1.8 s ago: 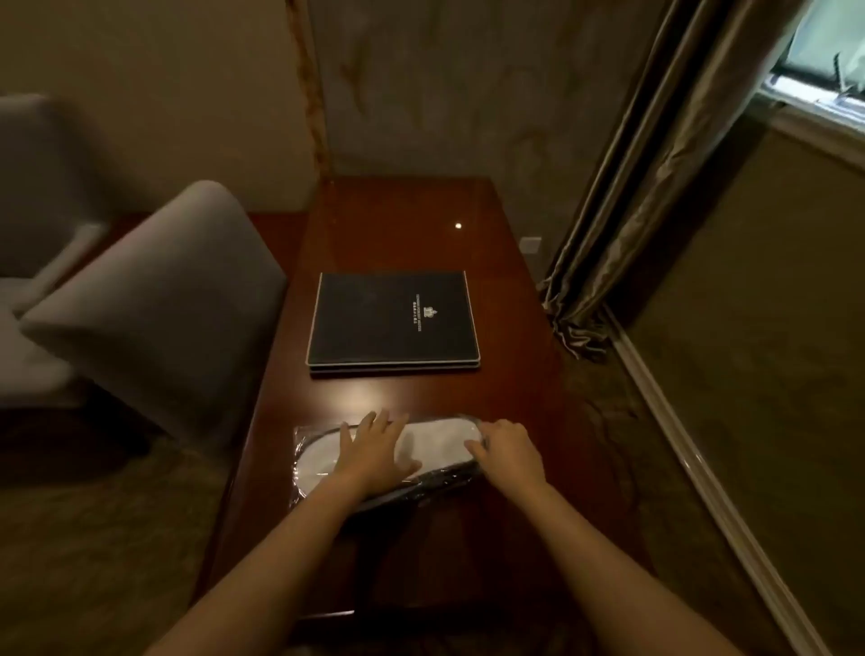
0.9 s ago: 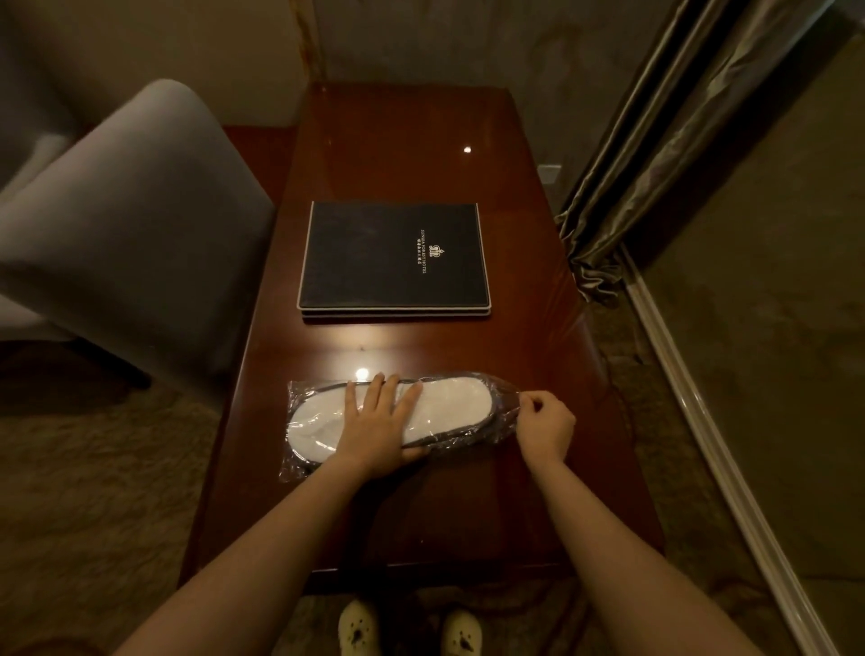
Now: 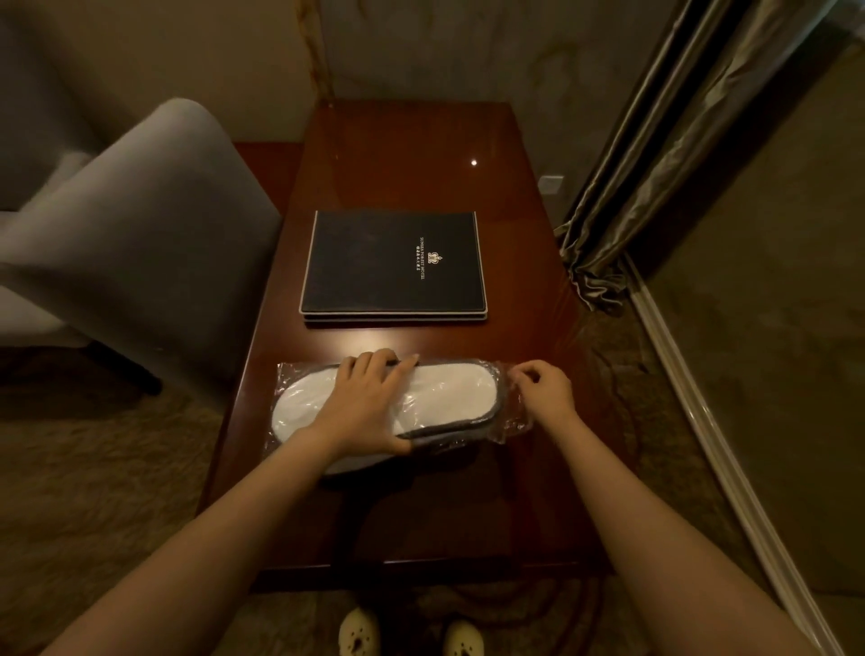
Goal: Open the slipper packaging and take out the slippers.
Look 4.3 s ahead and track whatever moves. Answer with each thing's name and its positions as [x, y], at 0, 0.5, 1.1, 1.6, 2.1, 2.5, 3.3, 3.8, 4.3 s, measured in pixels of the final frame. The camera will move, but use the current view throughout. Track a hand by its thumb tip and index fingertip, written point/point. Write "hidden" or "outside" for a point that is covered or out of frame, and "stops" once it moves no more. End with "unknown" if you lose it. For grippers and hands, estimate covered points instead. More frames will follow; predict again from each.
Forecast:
white slipper with dark trim: [388, 402] [379, 391] [417, 395] [468, 354] [492, 263] [488, 253] [446, 293] [454, 296] [454, 296]
stacked pair of white slippers: [378, 456] [378, 456] [378, 456] [378, 456] [378, 456] [378, 456] [378, 456] [385, 436] [392, 414]
clear plastic wrapper: [397, 404] [382, 392] [386, 396] [381, 360] [373, 325] [407, 323] [393, 331] stops
clear plastic wrapper: [381, 459] [381, 459] [381, 459] [381, 459] [381, 459] [381, 459] [381, 459] [383, 439] [398, 414]
left hand: [418, 444]/[413, 352] [419, 433]/[410, 335] [401, 434]/[392, 330] [387, 404]/[360, 311] [356, 353]/[331, 298] [419, 340]/[389, 273] [457, 440]/[444, 366] [451, 444]/[441, 374] [455, 433]/[438, 349]
right hand: [517, 368]/[514, 369] [470, 348]/[472, 331] [494, 340]/[490, 333] [499, 318]/[494, 310] [548, 262]/[549, 253] [532, 282]/[534, 276] [490, 325]/[500, 319] [464, 400]/[470, 383] [520, 346]/[514, 346]

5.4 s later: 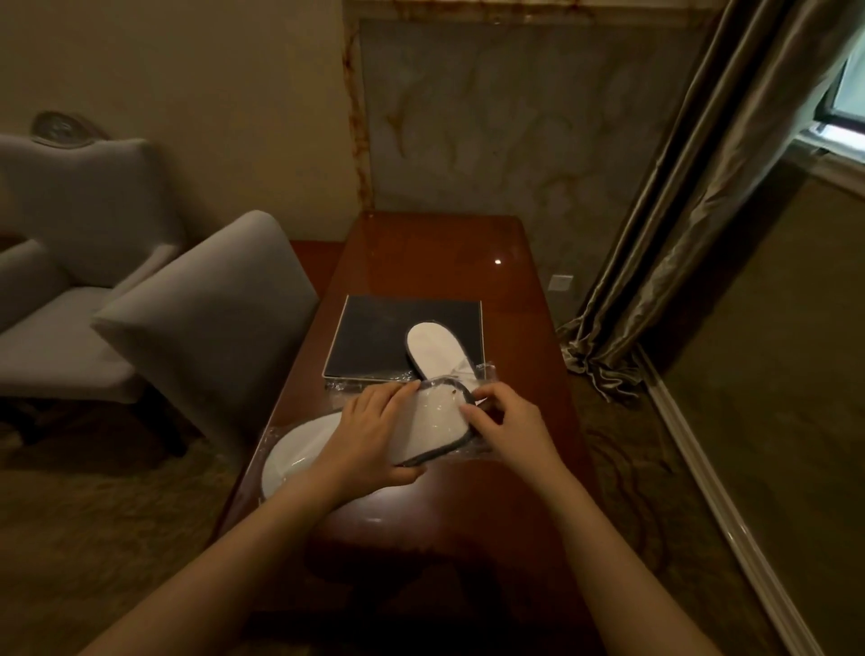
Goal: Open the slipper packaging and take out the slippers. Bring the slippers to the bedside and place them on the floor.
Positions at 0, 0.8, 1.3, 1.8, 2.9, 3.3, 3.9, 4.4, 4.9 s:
white slipper with dark trim: [445, 363] [445, 363] [445, 363] [445, 363] [448, 365] [450, 349] [283, 367] outside outside
stacked pair of white slippers: [368, 438] [422, 456] [457, 423] [522, 368] [499, 363] [503, 352] [359, 339] [15, 457] outside
clear plastic wrapper: [374, 440] [383, 457] [413, 424] [358, 432] [392, 477] [392, 477] [392, 477] [392, 477] hidden
left hand: [427, 468]/[416, 382] [421, 505]/[429, 404] [438, 466]/[442, 373] [405, 461]/[405, 399] [447, 392]/[436, 395] [440, 371]/[436, 362] [275, 388]/[265, 367] outside outside
right hand: [460, 402]/[465, 395] [465, 437]/[472, 431] [469, 400]/[473, 397] [549, 348]/[559, 353] [519, 371]/[520, 380] [526, 363]/[523, 364] [388, 352]/[387, 349] [34, 457]/[57, 451] outside

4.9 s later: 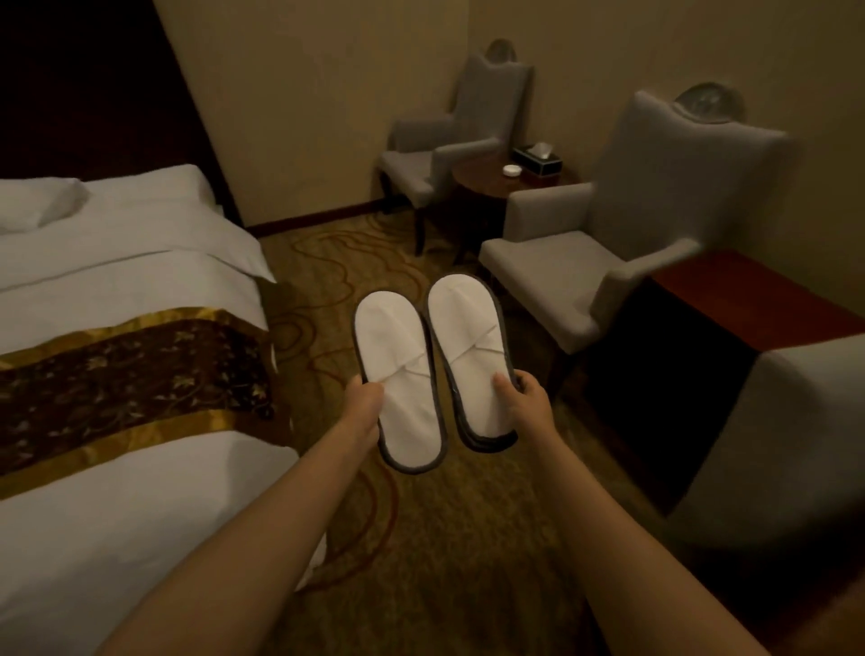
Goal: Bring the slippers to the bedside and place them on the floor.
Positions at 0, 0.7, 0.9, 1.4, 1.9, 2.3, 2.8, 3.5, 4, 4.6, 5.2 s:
white slipper with dark trim: [399, 379] [340, 289] [323, 274] [303, 239] [306, 301] [324, 377] [334, 415] [328, 387] [282, 317] [147, 328] outside
stacked pair of white slippers: [472, 358] [381, 289] [358, 278] [325, 250] [302, 310] [312, 381] [319, 419] [308, 417] [308, 417] [308, 417] hidden
left hand: [390, 385]/[384, 370] [331, 329]/[329, 325] [315, 315]/[314, 313] [301, 281]/[290, 282] [308, 337]/[297, 345] [329, 402]/[321, 417] [338, 438]/[332, 449] [331, 420]/[319, 426] [286, 358]/[259, 358] [130, 384]/[78, 382] outside
right hand: [497, 370]/[499, 372] [397, 290]/[402, 298] [373, 278]/[377, 286] [336, 248]/[340, 254] [311, 303]/[312, 308] [328, 375]/[326, 378] [327, 410]/[326, 411] [319, 396]/[299, 397] [268, 344]/[261, 350] [102, 356]/[88, 365] outside

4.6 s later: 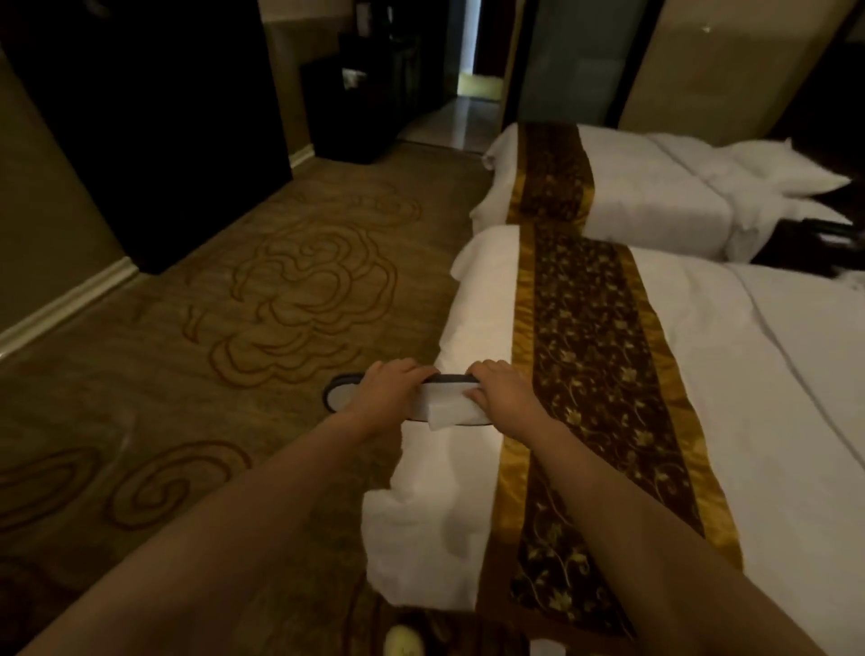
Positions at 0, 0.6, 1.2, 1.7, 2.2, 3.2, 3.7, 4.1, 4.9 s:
white slipper with dark trim: [422, 402] [361, 245] [381, 178] [430, 142] [469, 131] [573, 138] [624, 168] [627, 218] [601, 304]
left hand: [419, 398]/[436, 364] [358, 238]/[370, 217] [381, 172]/[393, 163] [428, 140]/[440, 131] [469, 130]/[480, 125] [576, 137]/[587, 138] [632, 164]/[638, 170] [636, 214]/[637, 221] [601, 303]/[615, 308]
right hand: [466, 384]/[467, 376] [392, 233]/[395, 232] [403, 174]/[406, 177] [448, 141]/[451, 143] [483, 131]/[486, 134] [582, 143]/[584, 147] [630, 172]/[630, 176] [635, 222]/[635, 226] [610, 310]/[617, 317]

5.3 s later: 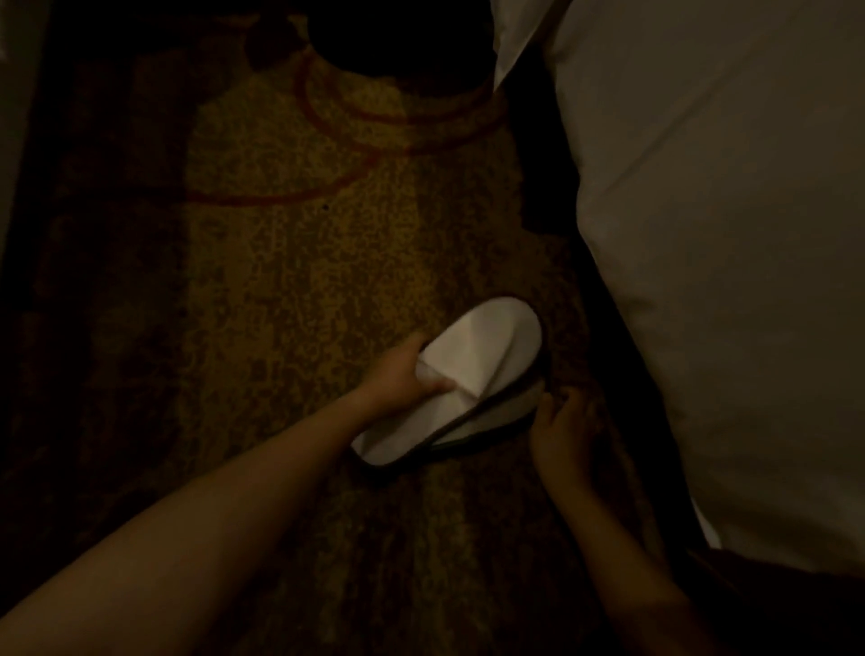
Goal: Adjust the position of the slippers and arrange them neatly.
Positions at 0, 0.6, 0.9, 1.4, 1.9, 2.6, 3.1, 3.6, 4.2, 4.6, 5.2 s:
white slipper with dark trim: [453, 379] [413, 346] [425, 379] [432, 379] [460, 423] [462, 426] [462, 426] [461, 426] [460, 432] [480, 431] hidden
white slipper with dark trim: [484, 422] [505, 340] [493, 290] [466, 308] [466, 308] [473, 305] [453, 284] stops
left hand: [456, 377]/[433, 335] [399, 344]/[386, 341] [425, 397]/[395, 388] [436, 396]/[401, 390] [383, 408]/[360, 384] [420, 265]/[400, 235] [392, 304]/[360, 272] [391, 397]/[369, 380] [385, 409]/[363, 393] [386, 309]/[343, 275] unknown
right hand: [547, 395]/[562, 389] [518, 330]/[529, 310] [484, 295]/[478, 270] [503, 385]/[514, 372] [540, 407]/[540, 387] [546, 346]/[555, 343] [527, 290]/[535, 268] [552, 396]/[559, 394] [539, 398]/[556, 386] [567, 404]/[604, 335] unknown

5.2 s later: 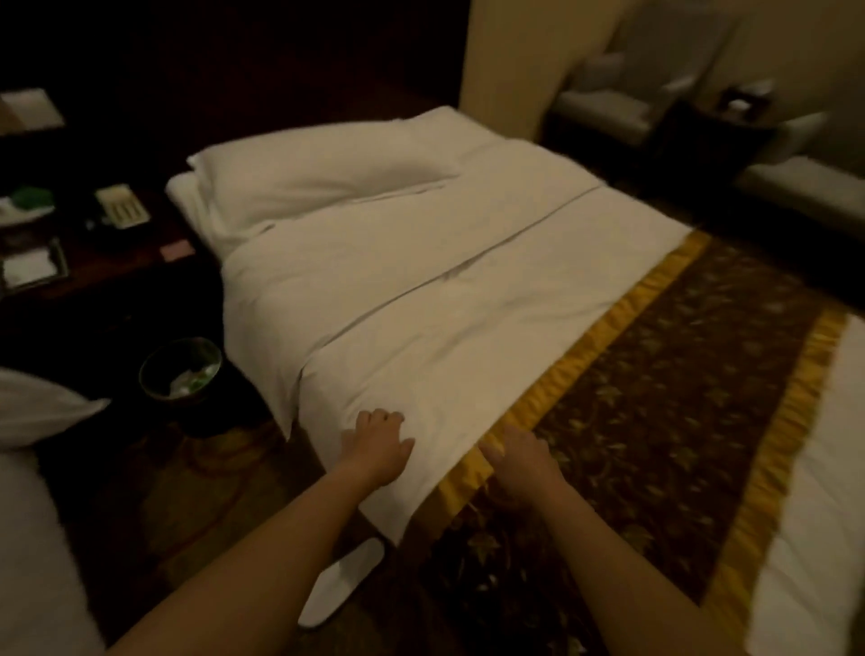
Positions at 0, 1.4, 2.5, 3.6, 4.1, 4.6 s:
left hand: [412, 433]/[400, 412] outside outside outside outside [863, 199]/[839, 206]
right hand: [481, 438]/[504, 425] outside outside outside outside outside/[850, 186]

